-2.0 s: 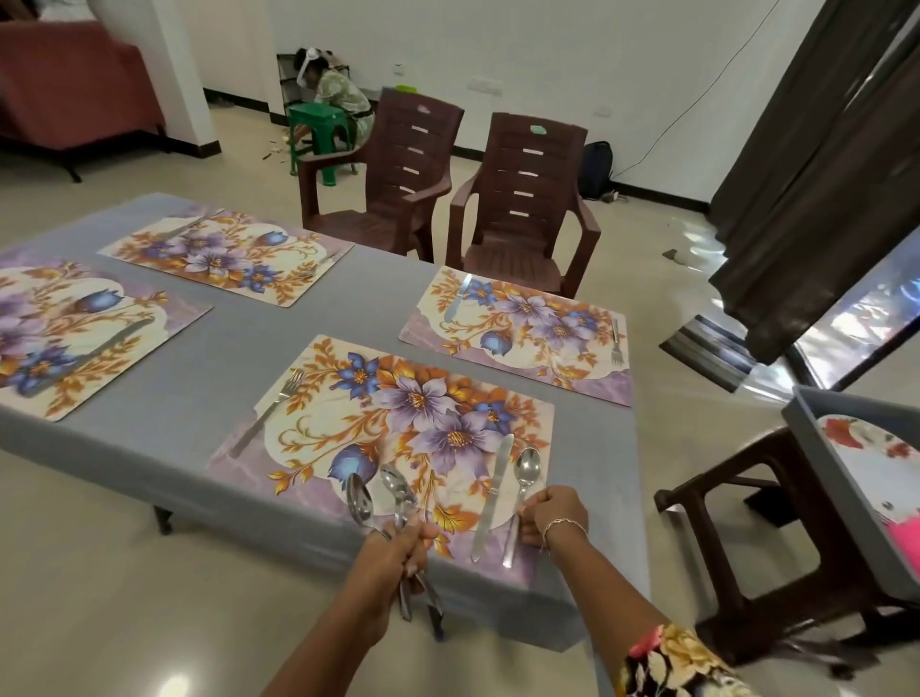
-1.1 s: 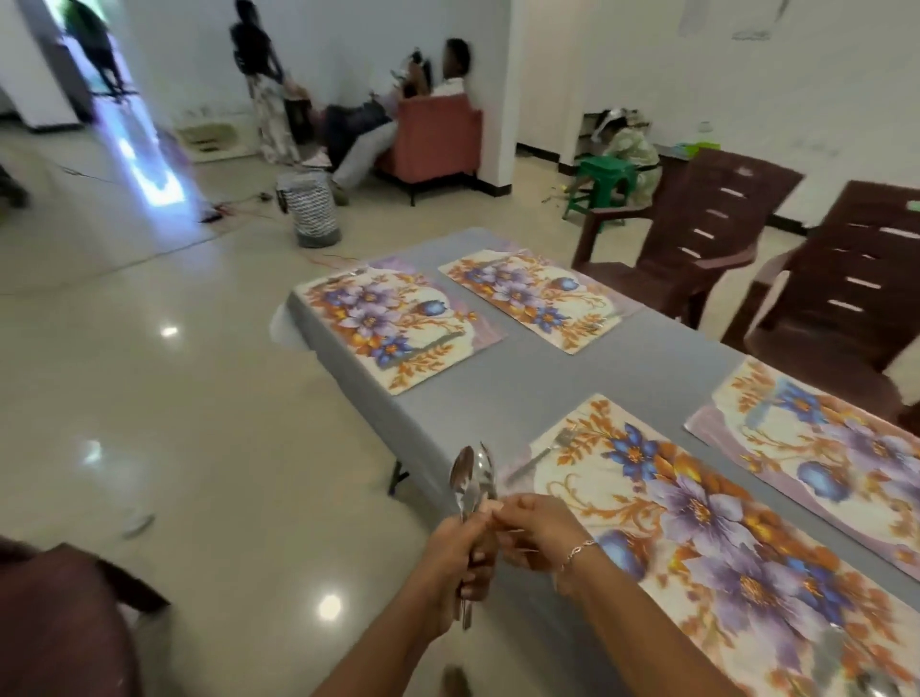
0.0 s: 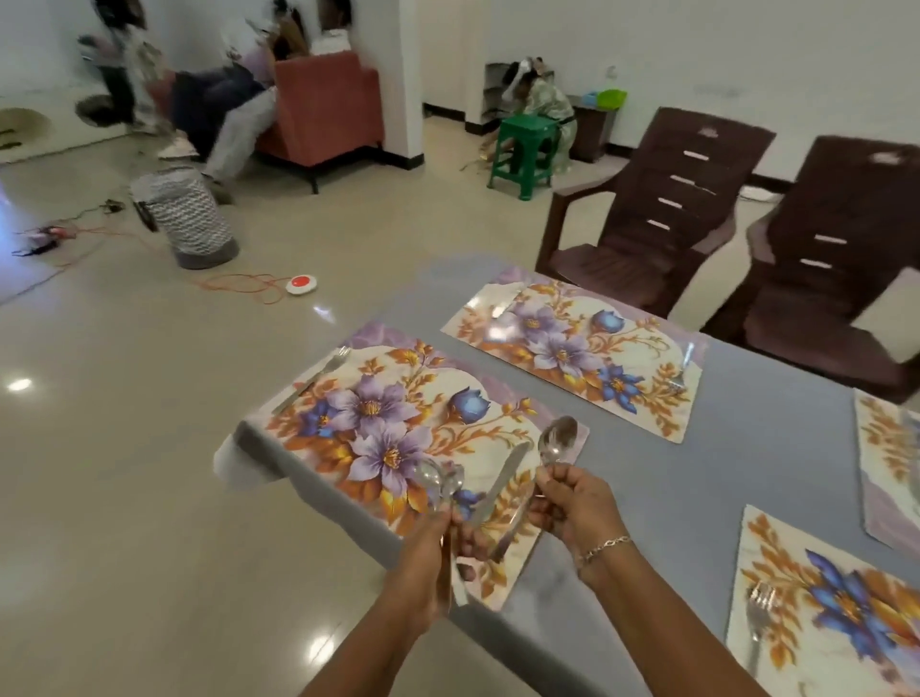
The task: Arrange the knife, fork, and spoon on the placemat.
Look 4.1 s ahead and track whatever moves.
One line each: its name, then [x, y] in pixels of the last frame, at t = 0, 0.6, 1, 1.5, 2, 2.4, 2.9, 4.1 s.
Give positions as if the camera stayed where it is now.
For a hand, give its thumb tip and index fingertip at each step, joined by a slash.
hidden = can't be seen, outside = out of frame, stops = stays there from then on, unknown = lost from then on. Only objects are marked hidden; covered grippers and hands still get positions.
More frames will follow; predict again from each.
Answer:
steel spoon: [540, 477] [518, 511] stops
steel spoon: [453, 510] [426, 485] [407, 481] [280, 456] [10, 404] outside [174, 206] [434, 151]
steel spoon: [440, 509] [426, 479] [414, 478] [288, 454] [47, 417] outside [144, 220] [441, 170]
left hand: [449, 508]/[472, 519] [432, 488]/[451, 505] [418, 486]/[435, 504] [292, 456]/[317, 462] [72, 415]/[84, 407] outside/[1, 330] [149, 223]/[161, 224] [439, 171]/[439, 175]
right hand: [537, 478]/[528, 480] [525, 514]/[517, 513] [520, 509]/[517, 521] [335, 485]/[334, 488] [50, 438]/[52, 436] [17, 349]/[9, 350] [195, 236]/[179, 237] [444, 190]/[445, 185]

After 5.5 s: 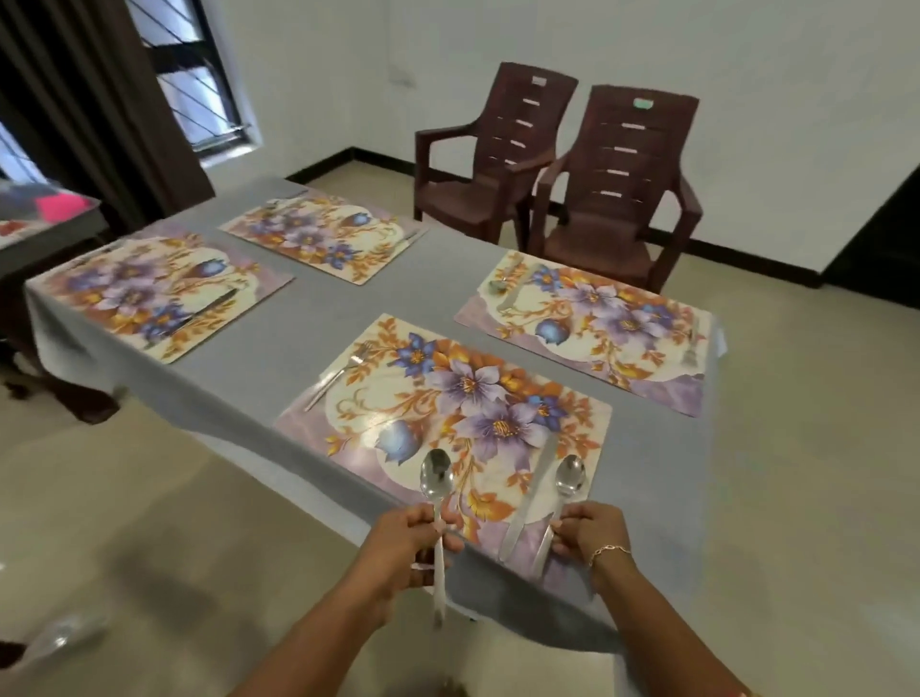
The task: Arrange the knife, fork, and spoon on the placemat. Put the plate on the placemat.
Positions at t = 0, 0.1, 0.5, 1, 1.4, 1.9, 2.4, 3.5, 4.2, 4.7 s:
steel spoon: [437, 517] [438, 504] [439, 475] [301, 419] [117, 362] [180, 307] [197, 317] hidden hidden hidden
left hand: [441, 526]/[459, 523] [441, 513]/[458, 511] [444, 481]/[457, 484] [308, 429]/[320, 424] [122, 364]/[126, 376] [84, 301]/[85, 305] [127, 290]/[132, 297] outside outside outside
right hand: [557, 533]/[558, 523] [558, 529]/[559, 520] [558, 512]/[560, 520] [330, 438]/[325, 436] [125, 391]/[125, 383] [182, 330]/[178, 321] [203, 334]/[201, 333] outside outside outside

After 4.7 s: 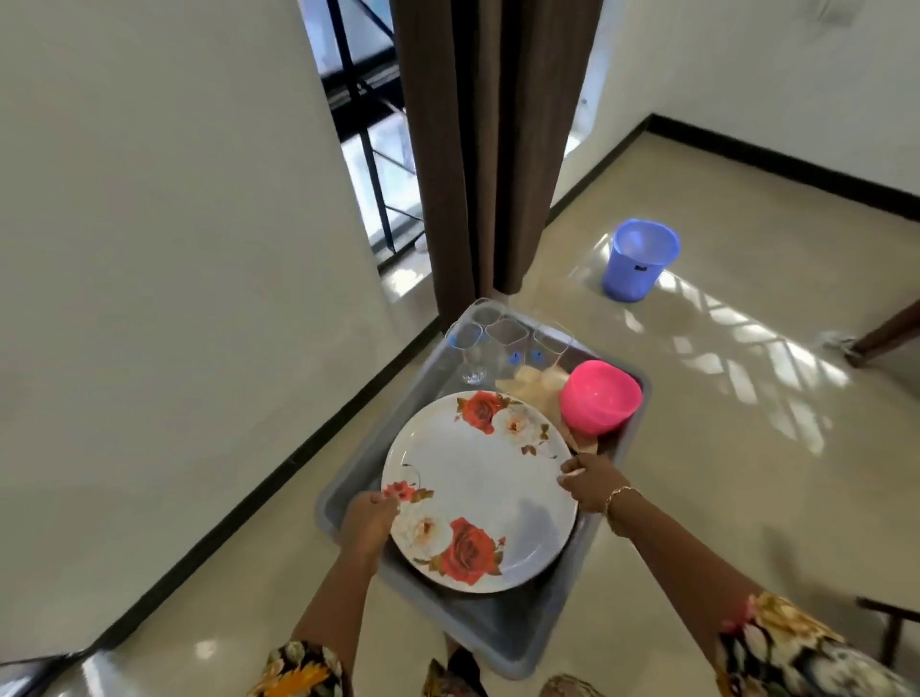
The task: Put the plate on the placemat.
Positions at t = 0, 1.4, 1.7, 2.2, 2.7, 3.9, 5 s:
white plate with rose pattern: [479, 489] [463, 521] [528, 575] outside outside outside outside
left hand: [398, 500]/[401, 515] [369, 514]/[369, 501] [416, 533]/[418, 544] outside outside outside outside
right hand: [559, 484]/[561, 479] [580, 458]/[574, 500] [797, 619]/[709, 649] unknown

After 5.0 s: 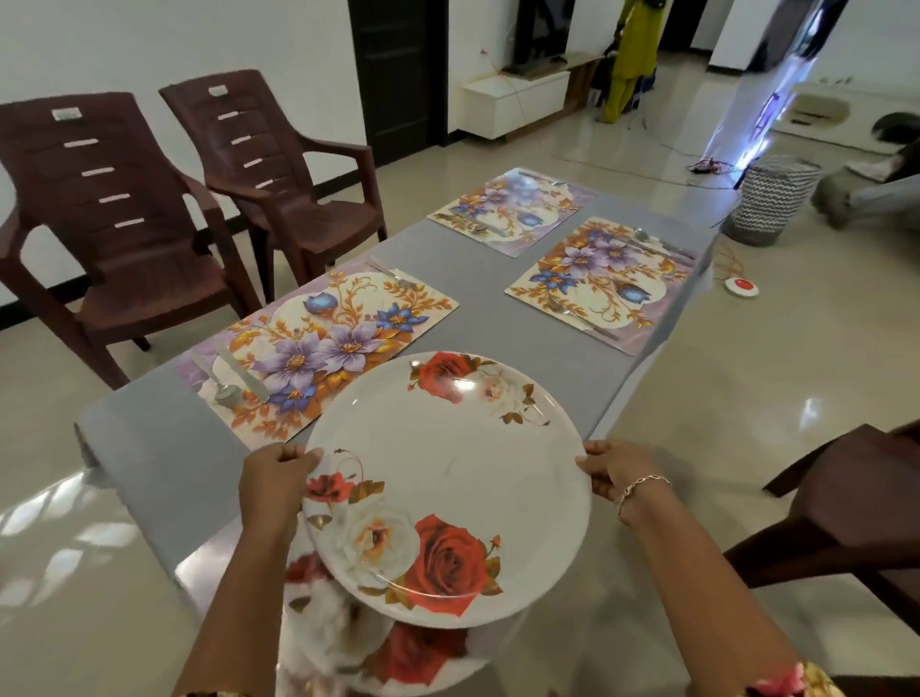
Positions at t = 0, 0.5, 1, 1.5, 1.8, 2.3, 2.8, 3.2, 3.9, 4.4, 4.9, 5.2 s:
white plate with rose pattern: [447, 489] [610, 391] [627, 324] [614, 314] [611, 313] [611, 313] [619, 296] [611, 285] stops
white plate with rose pattern: [395, 637] [395, 637] [395, 637] [395, 637] [395, 637] [395, 637] [395, 637] [395, 637] [395, 637] [425, 549] [432, 533] [427, 520]
left hand: [322, 453]/[316, 463] [527, 340]/[529, 346] [562, 283]/[562, 281] [550, 282]/[545, 286] [549, 286]/[546, 289] [549, 288]/[550, 291] [550, 284]/[548, 282] [534, 356]/[538, 351] [321, 552]/[326, 549] [289, 607]/[260, 611] [283, 594]/[284, 614] [272, 610]/[277, 623]
right hand: [576, 470]/[577, 454] [742, 371]/[734, 362] [728, 299]/[722, 290] [696, 283]/[689, 282] [688, 282]/[683, 281] [692, 282]/[685, 280] [689, 263]/[683, 257] [634, 306]/[625, 301] [504, 443]/[500, 438] [503, 450]/[488, 446] [490, 445]/[498, 447] [471, 418]/[473, 413]

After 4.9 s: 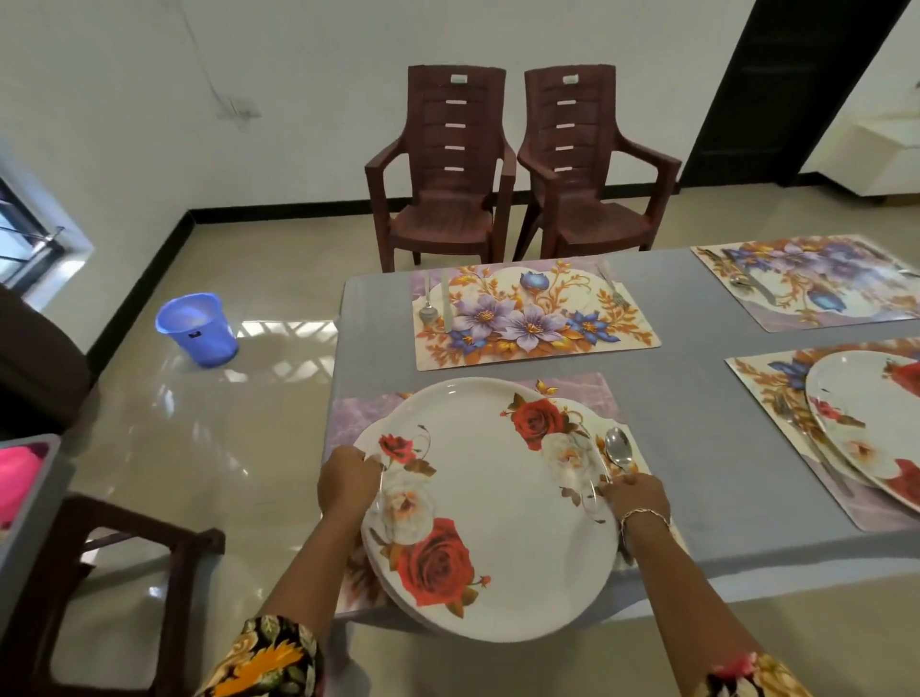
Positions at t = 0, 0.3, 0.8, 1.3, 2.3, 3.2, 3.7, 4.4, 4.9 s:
white plate with rose pattern: [489, 507] [486, 490] [319, 453] [161, 395] [347, 239] [474, 249] [509, 269] [519, 273] [521, 275]
left hand: [372, 461]/[366, 474] [358, 462]/[356, 472] [173, 454]/[182, 446] [24, 390]/[42, 375] [300, 214]/[315, 208] [488, 210]/[494, 204] [537, 230]/[548, 240] [571, 227]/[580, 235] [467, 275]/[471, 280]
right hand: [596, 486]/[604, 494] [591, 447]/[597, 445] [440, 399]/[445, 389] [290, 364]/[305, 359] [403, 253]/[418, 256] [464, 291]/[474, 298] [477, 313]/[481, 300] [465, 321]/[479, 325] [349, 352]/[364, 343]

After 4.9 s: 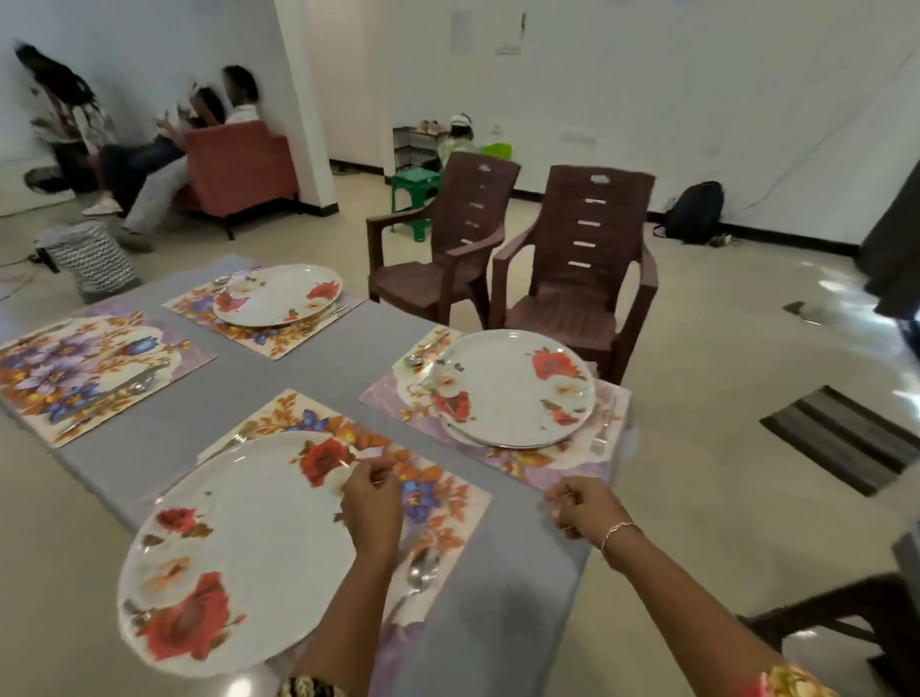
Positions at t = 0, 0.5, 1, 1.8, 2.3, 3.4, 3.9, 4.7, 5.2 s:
white plate with rose pattern: [512, 387] [512, 387] [512, 387] [525, 387] [518, 378] outside outside outside [16, 388]
left hand: [386, 476]/[393, 462] [485, 417]/[488, 408] [448, 406]/[444, 399] [449, 410]/[439, 419] [441, 435]/[456, 422] outside outside outside outside
right hand: [568, 513]/[547, 505] [646, 441]/[632, 437] [591, 371]/[583, 367] [568, 351]/[567, 356] [541, 332]/[537, 324] [196, 666]/[183, 664] [49, 588]/[65, 569] [38, 417]/[51, 405] [113, 356]/[116, 352]

